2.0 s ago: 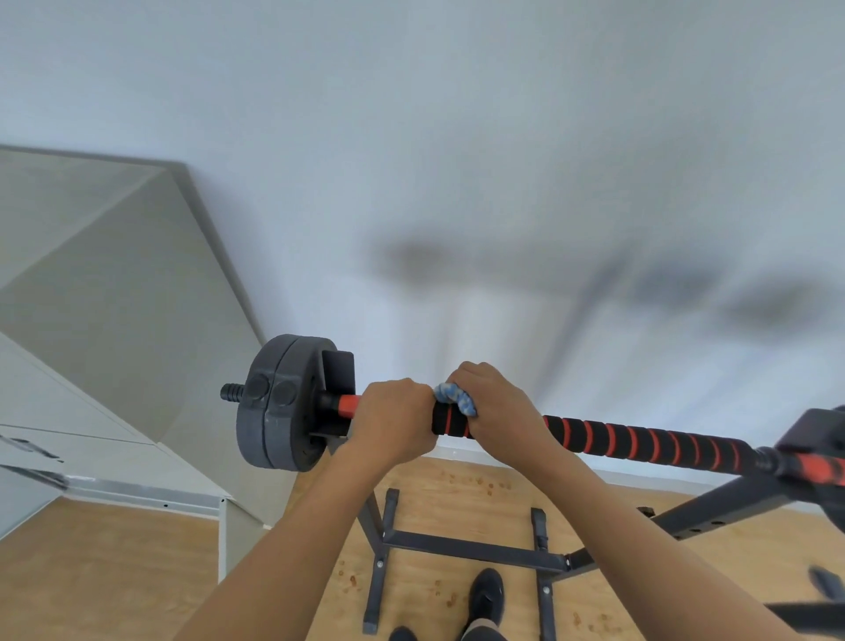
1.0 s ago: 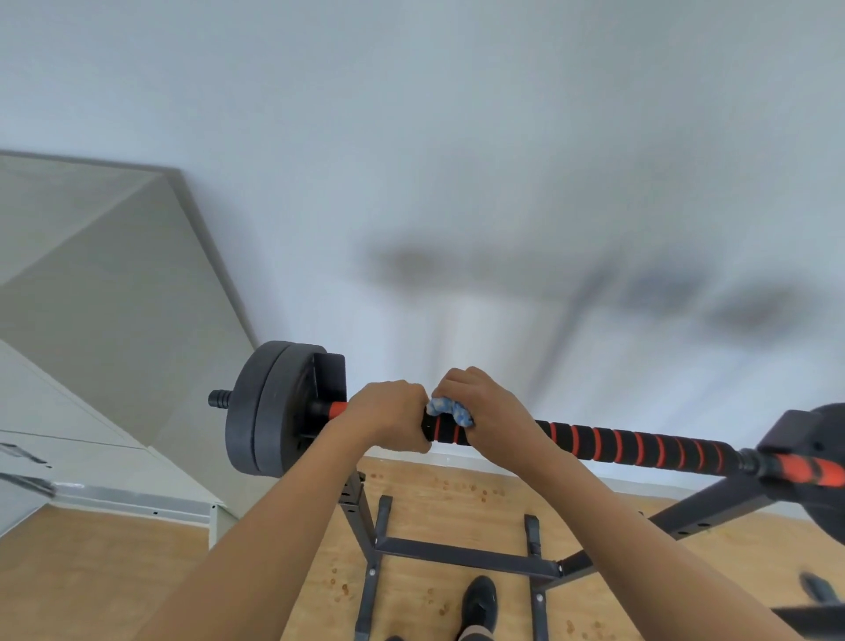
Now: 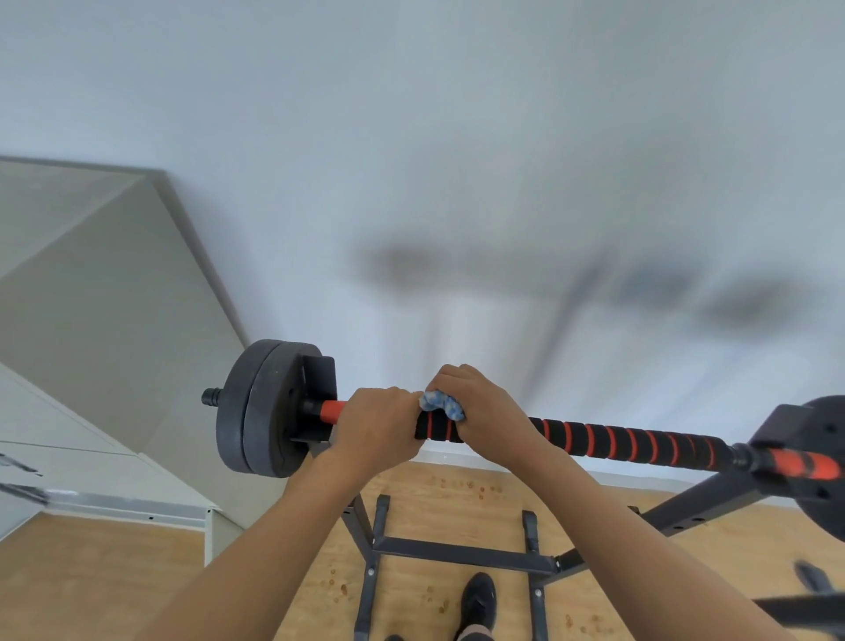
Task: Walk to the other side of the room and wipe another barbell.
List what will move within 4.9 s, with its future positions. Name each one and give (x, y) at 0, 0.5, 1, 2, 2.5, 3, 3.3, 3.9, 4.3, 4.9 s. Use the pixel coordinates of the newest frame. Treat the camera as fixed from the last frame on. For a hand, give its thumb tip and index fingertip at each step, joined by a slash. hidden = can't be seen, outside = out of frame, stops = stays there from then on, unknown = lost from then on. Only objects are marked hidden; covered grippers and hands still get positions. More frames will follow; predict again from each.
blue and white cloth: (444, 403) (443, 420) (461, 397) (459, 408) (462, 408) (460, 415) (462, 408) (464, 413) (460, 411) (487, 400)
left hand: (418, 418)/(410, 419) (419, 448)/(408, 437) (429, 418)/(419, 421) (436, 418)/(423, 419) (437, 420)/(430, 421) (447, 461)/(425, 446) (446, 423)/(432, 426) (442, 433)/(430, 423) (436, 439)/(422, 429) (441, 430)/(436, 427)
right hand: (466, 407)/(433, 405) (458, 419)/(426, 415) (477, 403)/(455, 406) (478, 410)/(449, 409) (477, 408)/(452, 406) (478, 419)/(447, 408) (475, 409)/(450, 415) (481, 416)/(450, 410) (476, 410)/(449, 411) (507, 404)/(485, 408)

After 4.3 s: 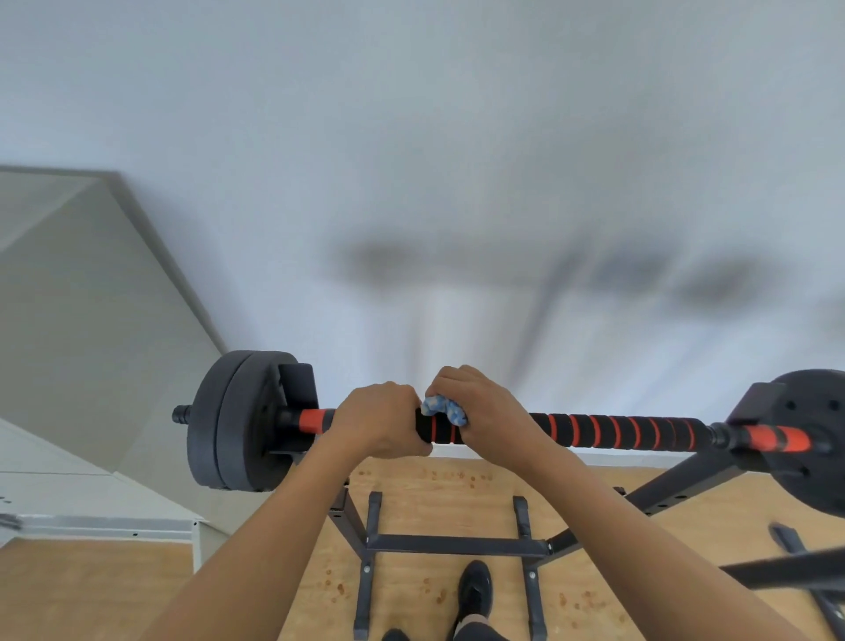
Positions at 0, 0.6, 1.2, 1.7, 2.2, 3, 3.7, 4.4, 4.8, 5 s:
blue and white cloth: (445, 408) (471, 396) (466, 409) (465, 404) (466, 401) (464, 403) (470, 428) (485, 405) stops
black and red barbell: (503, 428) (506, 424) (507, 426) (519, 426) (520, 425) (520, 427) (506, 426) (515, 427) (516, 427) (524, 427)
left hand: (422, 438)/(407, 429) (426, 428)/(421, 426) (443, 449)/(433, 431) (429, 423)/(421, 425) (440, 425)/(425, 422) (436, 425)/(427, 417) (442, 441)/(431, 428) (446, 422)/(439, 429) (454, 441)/(442, 424) (457, 425)/(443, 429)
right hand: (461, 407)/(433, 410) (491, 398)/(469, 404) (484, 410)/(453, 410) (480, 408)/(454, 403) (485, 405)/(454, 403) (479, 404)/(452, 406) (483, 426)/(450, 423) (507, 408)/(473, 409) stops

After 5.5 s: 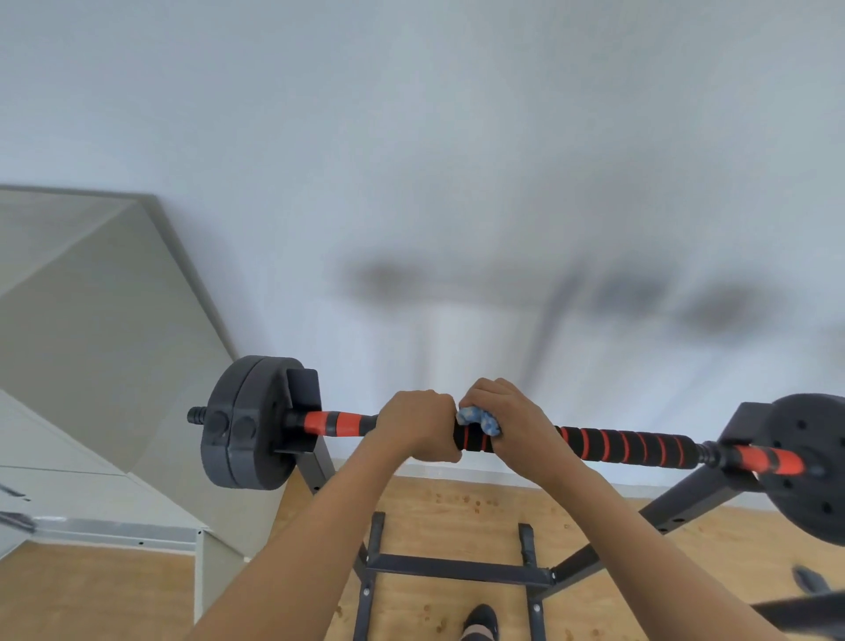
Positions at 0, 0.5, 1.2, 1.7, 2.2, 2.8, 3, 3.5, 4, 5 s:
blue and white cloth: (478, 419) (478, 415) (475, 408) (491, 411) (489, 413) (497, 413) (497, 417) stops
black and red barbell: (512, 440) (521, 440) (520, 438) (520, 438) (525, 440) stops
left hand: (448, 441)/(438, 432) (429, 433)/(439, 433) (438, 432)/(433, 434) (442, 449)/(437, 439) (445, 440)/(441, 443) (451, 439)/(453, 441) (449, 442)/(452, 444) (462, 446)/(456, 438) (458, 431)/(451, 432) (459, 443)/(451, 439)
right hand: (494, 421)/(465, 419) (492, 414)/(468, 418) (493, 412)/(471, 422) (509, 409)/(483, 420) (501, 417)/(484, 422) (495, 417)/(486, 418) (494, 415)/(487, 421) (498, 418)/(483, 418) (499, 417)/(483, 417) (508, 421)/(482, 423)

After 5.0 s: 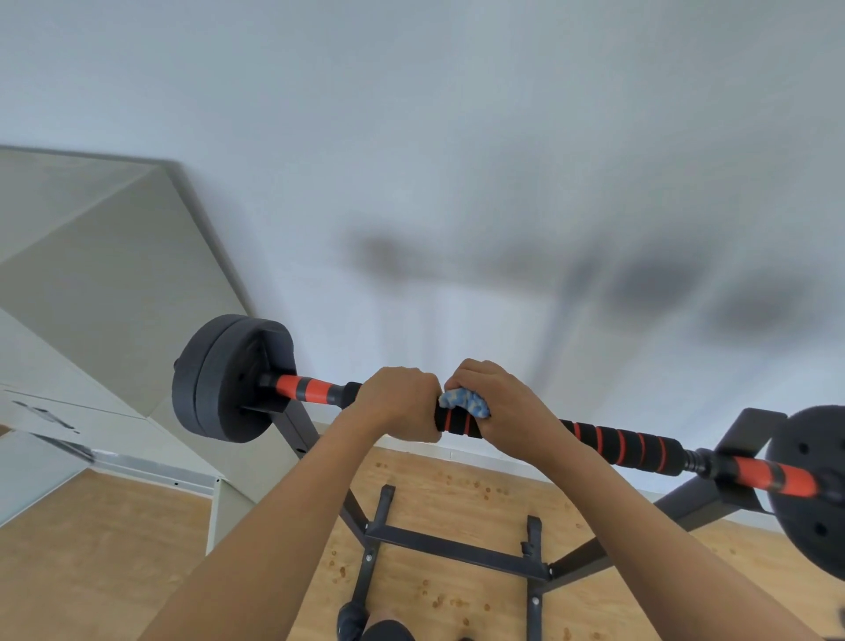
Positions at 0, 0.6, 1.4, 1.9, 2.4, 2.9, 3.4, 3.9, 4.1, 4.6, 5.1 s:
blue and white cloth: (465, 402) (463, 404) (483, 400) (485, 402) (482, 403) (478, 400) (480, 412) (480, 405) (480, 410) (482, 406) (498, 395)
left hand: (427, 420)/(419, 415) (428, 422)/(419, 414) (447, 416)/(439, 422) (454, 422)/(454, 405) (450, 409)/(437, 413) (435, 417)/(437, 421) (449, 436)/(443, 429) (448, 412)/(439, 415) (448, 434)/(439, 424) (444, 417)/(437, 421) (451, 424)/(446, 415)
right hand: (478, 403)/(448, 401) (476, 402)/(449, 400) (484, 398)/(469, 401) (492, 404)/(474, 401) (499, 408)/(473, 404) (490, 402)/(470, 399) (493, 413)/(469, 404) (502, 408)/(469, 401) (498, 412)/(467, 405) (494, 409)/(470, 402) (511, 397)/(477, 399)

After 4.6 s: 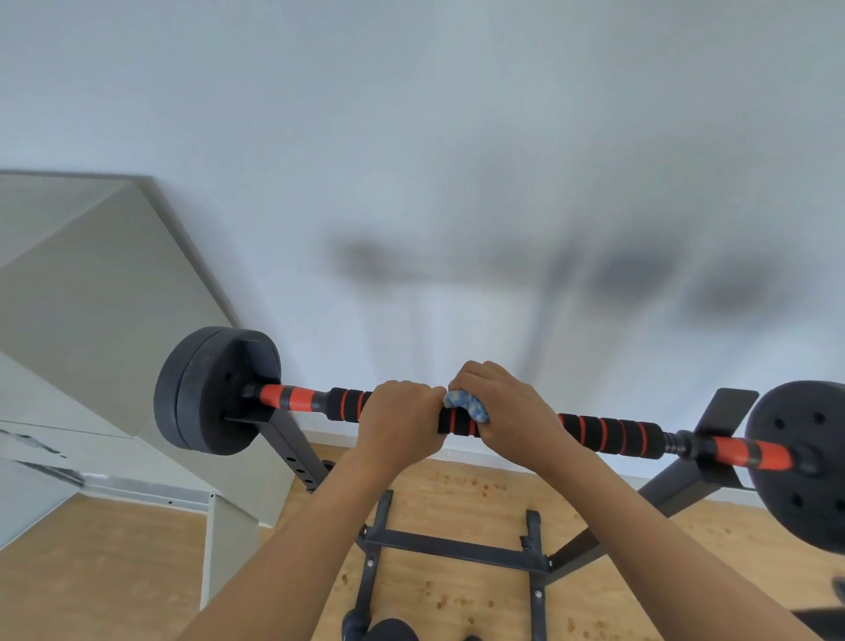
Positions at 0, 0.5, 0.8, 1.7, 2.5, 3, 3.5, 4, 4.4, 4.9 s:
blue and white cloth: (466, 403) (481, 391) (481, 393) (484, 406) (486, 409) (492, 436) (510, 408) (506, 423) (506, 428) (500, 431)
left hand: (431, 416)/(424, 421) (437, 423)/(432, 414) (433, 425)/(438, 425) (443, 419)/(441, 421) (453, 411)/(446, 415) (452, 436)/(439, 427) (453, 424)/(443, 422) (454, 431)/(450, 429) (464, 431)/(449, 432) (466, 440)/(454, 432)
right hand: (479, 404)/(454, 400) (494, 392)/(460, 396) (482, 392)/(478, 404) (491, 410)/(475, 400) (486, 406)/(474, 404) (482, 440)/(478, 435) (495, 412)/(508, 414) (496, 419)/(510, 424) (493, 422)/(508, 426) (492, 430)/(510, 433)

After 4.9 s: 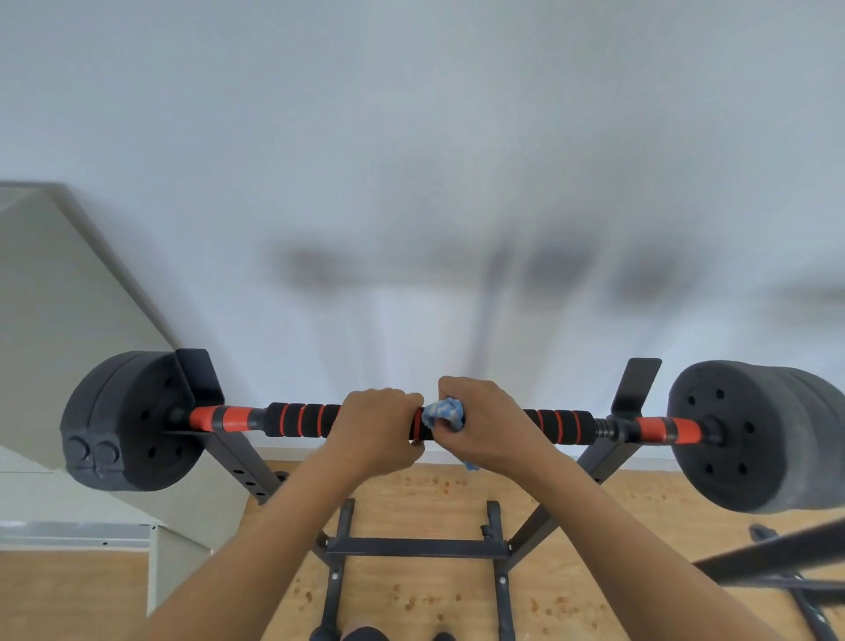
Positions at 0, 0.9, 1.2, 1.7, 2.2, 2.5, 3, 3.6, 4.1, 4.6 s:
blue and white cloth: (445, 416) (447, 415) (445, 411) (448, 412) (488, 410) (475, 413) stops
left hand: (415, 431)/(403, 423) (419, 425)/(406, 427) (390, 419)/(404, 428) (414, 426)/(396, 427) (427, 436)/(418, 407) (431, 438)/(421, 434) (436, 428)/(424, 421) (409, 421)/(420, 426) (435, 424)/(423, 426) (441, 449)/(435, 426)
right hand: (437, 416)/(454, 417) (439, 411)/(454, 413) (439, 404)/(453, 408) (440, 403)/(450, 408) (468, 396)/(495, 409) (461, 414)/(474, 413) (462, 406)/(480, 409) (460, 406)/(472, 411) (465, 401)/(476, 405) (464, 401)/(474, 408)

